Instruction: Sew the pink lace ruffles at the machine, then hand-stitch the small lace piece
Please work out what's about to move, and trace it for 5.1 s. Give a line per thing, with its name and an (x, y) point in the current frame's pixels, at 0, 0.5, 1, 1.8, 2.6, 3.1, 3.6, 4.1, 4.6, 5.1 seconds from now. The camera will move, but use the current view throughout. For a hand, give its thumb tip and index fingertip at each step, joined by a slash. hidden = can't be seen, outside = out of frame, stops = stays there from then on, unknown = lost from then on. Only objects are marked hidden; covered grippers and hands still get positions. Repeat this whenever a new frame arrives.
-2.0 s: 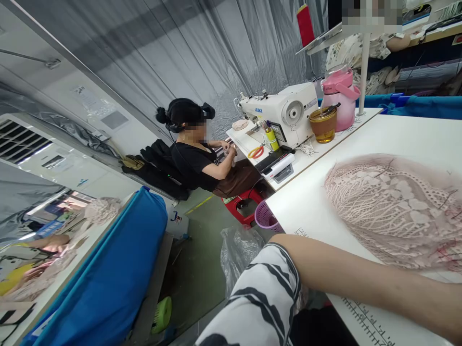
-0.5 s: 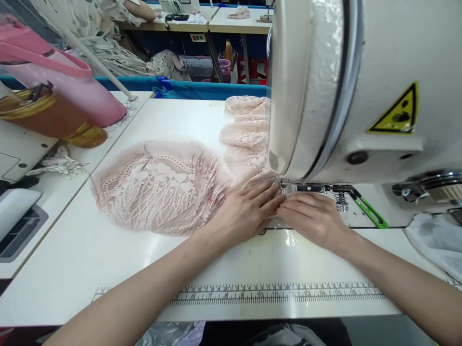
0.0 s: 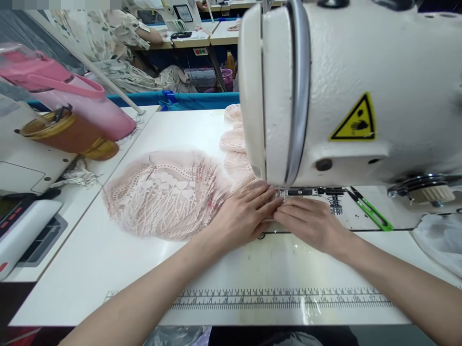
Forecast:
left hand: (273, 216)/(282, 199) (273, 214)/(281, 199) (273, 213)/(280, 199) (274, 213)/(283, 197) (269, 215)/(281, 204) (269, 214)/(279, 200) (272, 214)/(277, 199) (277, 217)/(280, 200) (278, 212)/(280, 195) (278, 212)/(276, 187)
right hand: (285, 216)/(276, 220) (284, 215)/(276, 218) (295, 208)/(283, 215) (297, 200)/(288, 207) (287, 215)/(282, 206) (285, 212)/(281, 200) (285, 210)/(282, 199) (288, 210)/(284, 200) (289, 207)/(284, 197) (296, 200)/(294, 196)

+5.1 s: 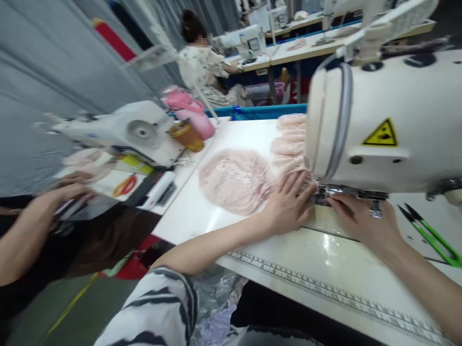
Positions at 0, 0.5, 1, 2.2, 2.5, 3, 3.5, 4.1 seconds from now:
pink lace piece: hidden (238, 182) (261, 214) (298, 230) (294, 215) (297, 205) (297, 199) (297, 200)
left hand: (313, 208)/(315, 187) (249, 185)/(239, 166) (300, 243)/(304, 242) (316, 233)/(326, 214) (309, 223)/(321, 204) (310, 217)/(322, 201) (308, 212)/(324, 198) (309, 211)/(324, 198)

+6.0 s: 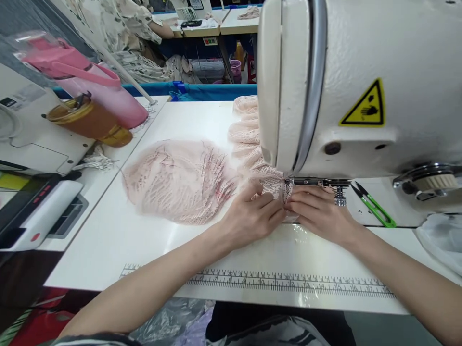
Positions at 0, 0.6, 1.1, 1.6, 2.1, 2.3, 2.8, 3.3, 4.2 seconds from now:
pink lace piece: (266, 192) (262, 189) (261, 185) stops
left hand: (283, 205)/(277, 212) (278, 210)/(286, 194) (268, 205)/(282, 189) (274, 208)/(282, 188) (278, 208)/(281, 187) (279, 208)/(282, 187) (281, 207)/(284, 188) (279, 207)/(284, 199) (278, 210)/(288, 196)

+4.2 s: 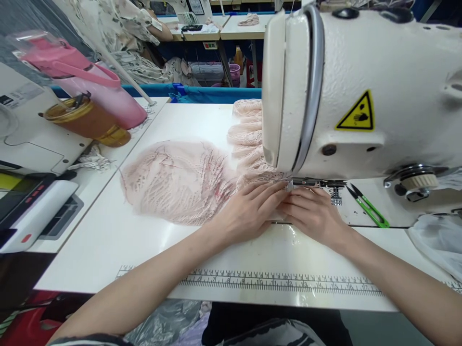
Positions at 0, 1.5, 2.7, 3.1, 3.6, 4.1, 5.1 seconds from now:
pink lace piece: (260, 186) (258, 186) (259, 184) (258, 183) (264, 189) (264, 196) (261, 187)
left hand: (277, 211)/(287, 197) (275, 213)/(283, 194) (277, 210)/(288, 198) (272, 205)/(282, 197) (279, 218)/(270, 215) (280, 220)/(265, 225) (273, 219)/(286, 194)
right hand: (289, 206)/(282, 208) (295, 204)/(285, 206) (298, 196)/(290, 199) (295, 201)/(285, 203) (290, 215)/(286, 222) (285, 226)/(284, 229) (283, 221)/(277, 225)

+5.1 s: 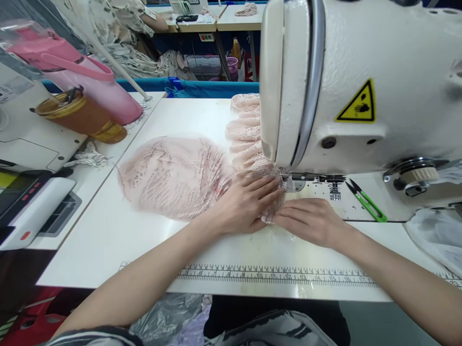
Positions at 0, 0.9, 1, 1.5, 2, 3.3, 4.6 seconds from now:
pink lace piece: (260, 183) (260, 183) (260, 183) (261, 184) (263, 184) (265, 195) (257, 159)
left hand: (272, 215)/(285, 190) (274, 212)/(285, 188) (275, 212)/(285, 188) (274, 214)/(286, 188) (277, 213)/(289, 186) (268, 191)/(266, 189) (269, 156)/(277, 161)
right hand: (282, 216)/(276, 220) (287, 212)/(280, 218) (289, 211)/(280, 217) (295, 205)/(285, 210) (295, 201)/(286, 202) (295, 195)/(296, 197) (297, 187)/(297, 190)

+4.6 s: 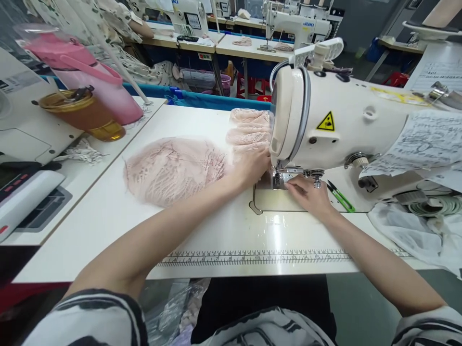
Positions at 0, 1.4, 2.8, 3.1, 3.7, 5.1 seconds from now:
pink lace piece: (254, 161) (250, 170) (246, 173) (247, 172) (247, 172) (250, 168)
left hand: (265, 159)/(271, 164) (270, 176)/(268, 178) (263, 185)/(267, 185) (262, 185)/(266, 186) (262, 184)/(267, 185) (274, 181)/(273, 180)
right hand: (288, 183)/(288, 186) (288, 181)/(289, 187) (293, 190)/(282, 180) (292, 189)/(282, 184) (292, 190)/(283, 185) (301, 185)/(302, 181)

